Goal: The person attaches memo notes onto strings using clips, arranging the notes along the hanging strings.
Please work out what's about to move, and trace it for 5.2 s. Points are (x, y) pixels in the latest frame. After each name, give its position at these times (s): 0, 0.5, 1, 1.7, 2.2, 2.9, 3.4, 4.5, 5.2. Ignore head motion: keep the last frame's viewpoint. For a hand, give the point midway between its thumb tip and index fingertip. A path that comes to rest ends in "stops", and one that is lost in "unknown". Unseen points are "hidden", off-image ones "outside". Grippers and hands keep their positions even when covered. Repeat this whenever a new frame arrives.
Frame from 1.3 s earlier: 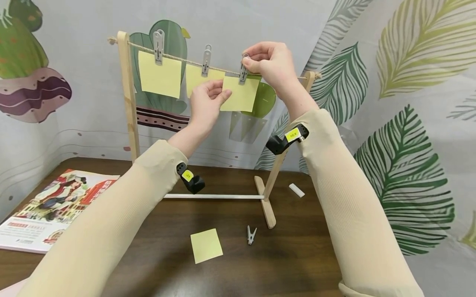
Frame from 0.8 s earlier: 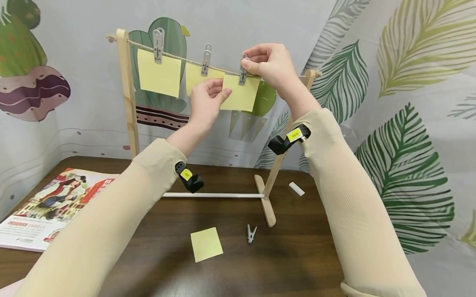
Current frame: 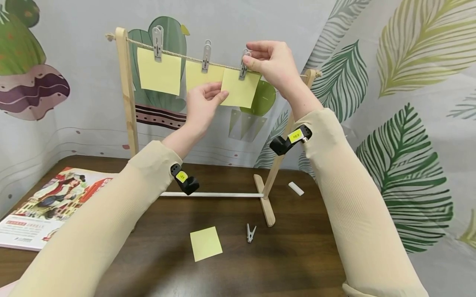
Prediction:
gray plastic clip: (251, 233) (251, 233) (251, 233) (251, 233) (251, 233) (251, 233) (251, 233) (244, 229) (245, 225)
left hand: (228, 87) (222, 94) (213, 111) (207, 161) (207, 186) (213, 215) (213, 230) (209, 238) (207, 237)
right hand: (246, 50) (251, 48) (256, 68) (262, 126) (258, 165) (249, 200) (248, 217) (246, 228) (248, 225)

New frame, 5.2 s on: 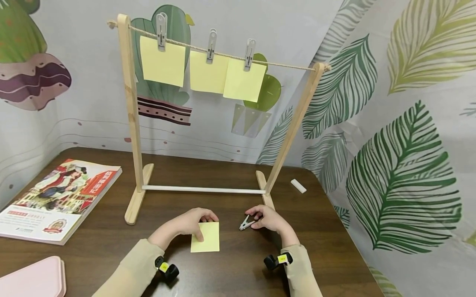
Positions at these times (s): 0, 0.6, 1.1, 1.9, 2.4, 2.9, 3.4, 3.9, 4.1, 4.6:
yellow memo note: (205, 237) (206, 238) (207, 237) (208, 235) (208, 234) (209, 231) (213, 220) (214, 208) (213, 200) (219, 187)
gray plastic clip: (248, 222) (244, 219) (246, 208) (243, 207) (241, 206) (240, 204) (241, 202) (250, 192) (255, 185) (273, 159)
left hand: (209, 233) (208, 234) (211, 230) (210, 229) (211, 226) (211, 222) (212, 213) (211, 202) (208, 195) (214, 183)
right hand: (250, 222) (249, 219) (250, 207) (247, 202) (246, 202) (244, 200) (246, 197) (255, 188) (260, 181) (277, 154)

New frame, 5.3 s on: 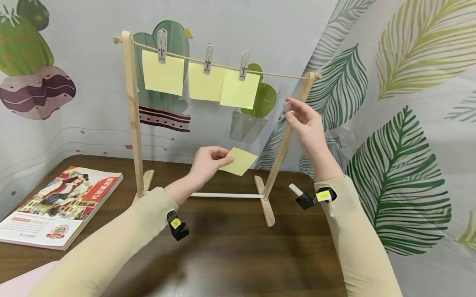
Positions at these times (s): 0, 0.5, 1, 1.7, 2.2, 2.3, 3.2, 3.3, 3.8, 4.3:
yellow memo note: (239, 161) (256, 139) (268, 118) (272, 106) (272, 105) (270, 105) (273, 100) stops
gray plastic clip: (284, 112) (289, 83) (292, 66) (288, 66) (284, 72) (282, 73) stops
left hand: (234, 157) (251, 133) (262, 111) (265, 99) (263, 98) (263, 97) (265, 93) stops
right hand: (288, 106) (292, 72) (294, 55) (292, 52) (284, 58) (283, 58) (283, 60) (282, 61) stops

